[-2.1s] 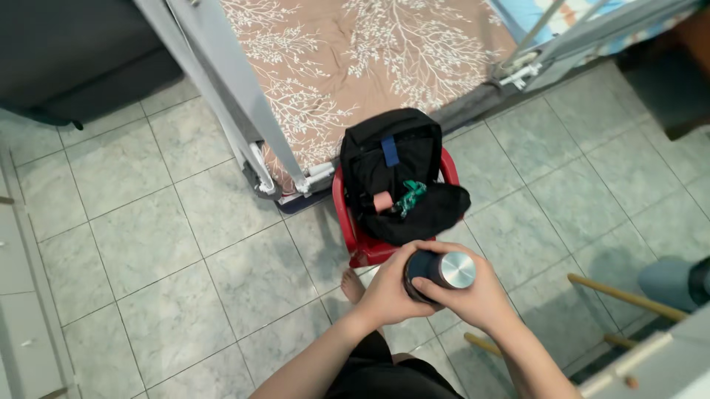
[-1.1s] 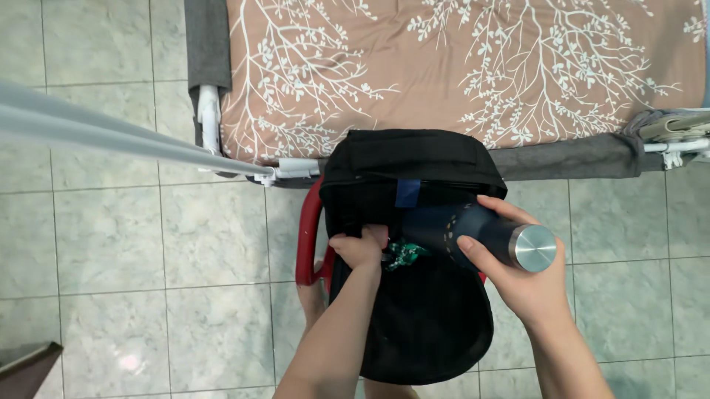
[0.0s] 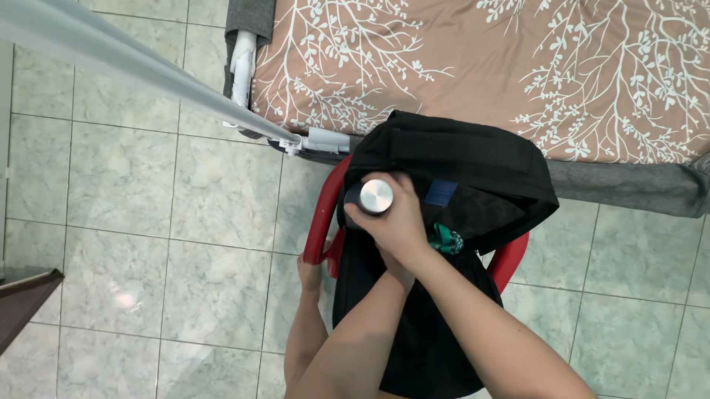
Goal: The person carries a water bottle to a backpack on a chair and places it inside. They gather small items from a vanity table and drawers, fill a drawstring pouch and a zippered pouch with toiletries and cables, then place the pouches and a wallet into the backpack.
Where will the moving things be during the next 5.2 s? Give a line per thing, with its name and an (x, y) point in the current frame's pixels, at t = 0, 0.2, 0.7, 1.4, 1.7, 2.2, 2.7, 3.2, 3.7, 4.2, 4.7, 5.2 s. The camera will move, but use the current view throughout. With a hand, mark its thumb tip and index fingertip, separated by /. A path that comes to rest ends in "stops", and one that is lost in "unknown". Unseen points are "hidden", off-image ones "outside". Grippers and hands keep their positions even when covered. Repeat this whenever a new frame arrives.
dark blue water bottle with steel cap: (369, 201) (374, 212) (378, 209) (402, 212) (396, 209) (388, 205) (388, 203) (391, 219) (397, 243) (406, 283) hidden hidden
green folded umbrella with pink handle: (442, 238) (447, 242) (447, 242) (439, 242) (462, 233) (451, 232) (459, 232) (459, 232) hidden hidden hidden hidden
left hand: (412, 206)/(399, 196) (416, 272)/(399, 241) (370, 263)/(366, 250) (395, 237)/(410, 218) (386, 220)/(398, 203) (393, 219)/(414, 200) (392, 220)/(418, 201) (390, 222)/(419, 201) (403, 238)/(424, 211) (490, 362)/(519, 353) outside outside
right hand: (351, 210)/(367, 183) (356, 225)/(368, 197) (367, 217)/(384, 193) (429, 220)/(437, 223) (404, 211)/(416, 216) (404, 243)/(406, 241) (414, 238)/(419, 231) (415, 226)/(421, 210) (435, 225)/(438, 215) (488, 379)/(509, 360) outside outside

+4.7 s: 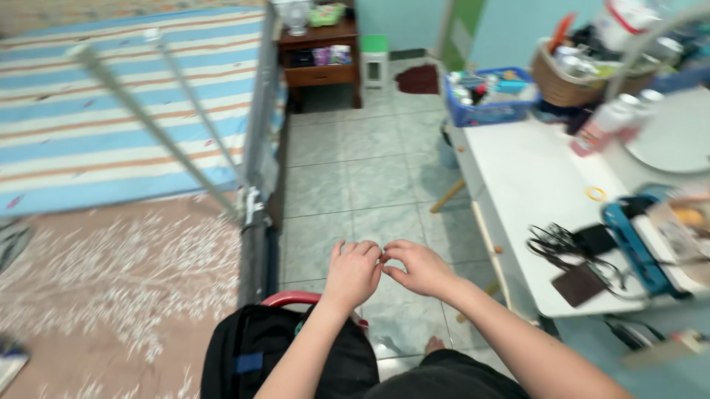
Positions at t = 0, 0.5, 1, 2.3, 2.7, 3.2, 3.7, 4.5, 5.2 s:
white vanity drawer: hidden hidden hidden (508, 256) (484, 259) (474, 264) (473, 258) stops
cream patterned drawstring pouch: hidden hidden hidden hidden hidden (487, 302) (487, 302) (488, 278) (537, 194)
left hand: (378, 265)/(378, 255) (492, 205)/(493, 201) (550, 191)/(552, 187) (479, 280)/(478, 286) (444, 285)/(443, 291) (427, 285)/(421, 293) (436, 281)/(432, 281) (486, 257)/(488, 257) (498, 222)/(502, 208)
right hand: (384, 270)/(384, 261) (500, 214)/(497, 206) (553, 198)/(554, 194) (485, 280)/(485, 280) (445, 292)/(446, 293) (431, 292)/(433, 296) (450, 308)/(446, 311) (491, 304)/(491, 312) (543, 204)/(575, 192)

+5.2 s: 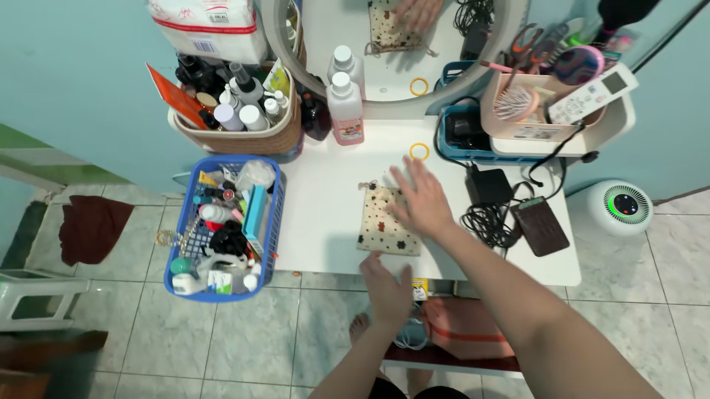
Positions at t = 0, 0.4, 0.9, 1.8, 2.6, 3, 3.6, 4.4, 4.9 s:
yellow tissue pack: (419, 289) (419, 289) (418, 291) (402, 272) (376, 250) (385, 248) (479, 268) outside outside
light blue tissue pack: (398, 286) (398, 286) (398, 286) hidden (404, 285) (436, 308) (512, 288) outside outside
left hand: (404, 268)/(381, 253) (415, 298)/(396, 253) (400, 324)/(397, 309) (396, 284)/(392, 261) (379, 260)/(376, 235) (387, 254)/(389, 232) (478, 274)/(475, 232) outside outside
right hand: (392, 209)/(391, 173) (394, 230)/(388, 202) (414, 295)/(433, 289) (404, 287)/(411, 280) (396, 288)/(407, 283) (433, 293)/(441, 301) (515, 277)/(512, 256) outside outside

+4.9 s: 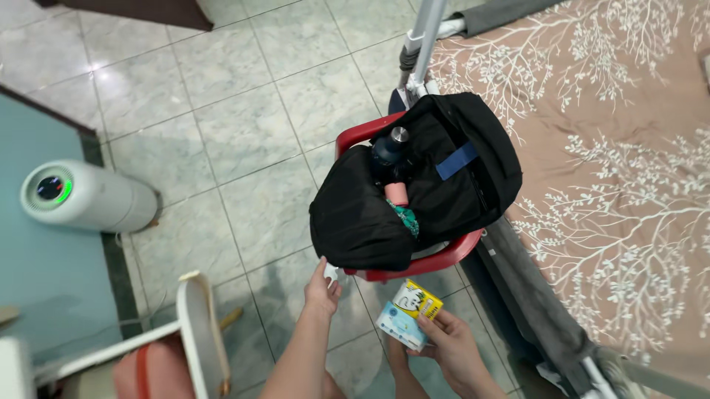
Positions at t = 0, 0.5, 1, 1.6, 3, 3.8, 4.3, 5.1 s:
black backpack: (413, 183) (439, 172) (438, 173) (436, 166) (422, 165) (422, 165) hidden hidden
yellow tissue pack: (417, 300) (436, 291) (447, 255) (397, 239) hidden hidden hidden hidden
light blue tissue pack: (401, 325) (417, 312) (426, 272) (387, 258) hidden hidden hidden hidden
left hand: (324, 250)/(326, 263) (409, 204)/(386, 166) (396, 201)/(395, 186) (383, 211)/(385, 204) (398, 245)/(399, 246) outside outside outside
right hand: (420, 313)/(410, 311) (439, 306)/(429, 301) (449, 269)/(440, 265) (401, 249)/(400, 245) (424, 250)/(417, 242) outside outside outside

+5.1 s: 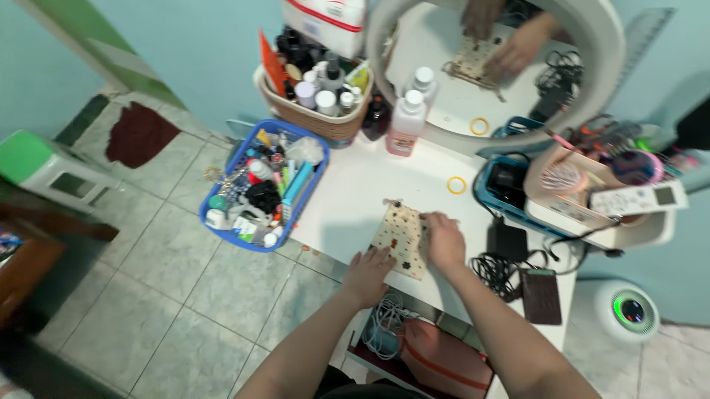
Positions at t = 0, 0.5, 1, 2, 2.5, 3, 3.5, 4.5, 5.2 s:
cream patterned drawstring pouch: (402, 238) (393, 243) (431, 265) (488, 247) (476, 235) (498, 258) (467, 239) (424, 213) (458, 239)
small pink hairbrush: (564, 180) (564, 180) (564, 180) (554, 181) (578, 171) (528, 220) (573, 249) (424, 215) (459, 239)
left hand: (385, 289)/(393, 259) (384, 230)/(378, 202) (414, 250)/(436, 248) (466, 245)/(478, 226) (455, 233)/(470, 209) (483, 225)/(485, 235) (455, 244)/(470, 224) (422, 209)/(444, 201) (443, 232)/(461, 219)
right hand: (429, 234)/(425, 219) (412, 237)/(400, 224) (462, 297)/(449, 285) (541, 193)/(579, 177) (564, 178)/(602, 163) (564, 226)/(557, 212) (571, 272)/(627, 254) (422, 231)/(431, 217) (533, 157)/(547, 145)

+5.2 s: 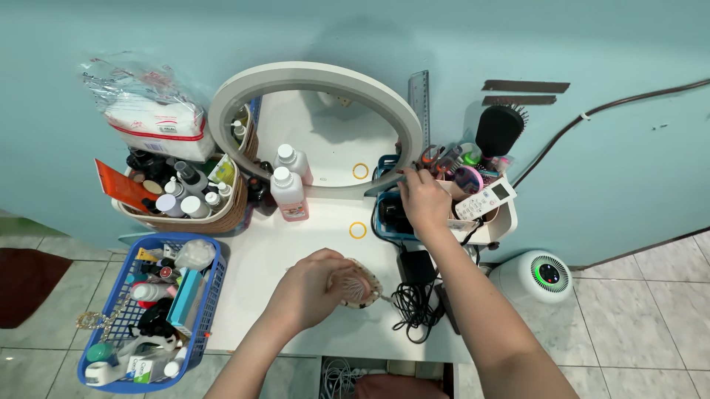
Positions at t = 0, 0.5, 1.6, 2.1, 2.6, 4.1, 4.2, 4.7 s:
cream patterned drawstring pouch: (356, 285) (351, 281) (348, 281) (354, 283) (356, 283) (353, 270) (359, 268) (372, 281)
small pink hairbrush: (352, 287) (349, 284) (345, 285) (349, 286) (353, 287) (351, 274) (357, 273) (371, 293)
thin pink makeup brush: (408, 170) (421, 165) (350, 287) (355, 270) hidden hidden hidden hidden
orange and black makeup brush: hidden hidden hidden hidden (427, 169) (466, 153) (461, 172) (389, 283)
left hand: (338, 285)/(352, 265) (331, 285)/(346, 261) (336, 275)/(352, 255) (345, 277)/(359, 257) (338, 276)/(358, 252) (340, 265)/(355, 241) (345, 262)/(358, 237) (362, 277)/(374, 248)
right hand: (401, 185)/(406, 172) (426, 154)/(428, 149) (359, 295)/(365, 291) (351, 292)/(352, 281) (422, 173)/(431, 165) (506, 167)/(510, 169) (506, 196)/(504, 196) (401, 295)/(405, 291)

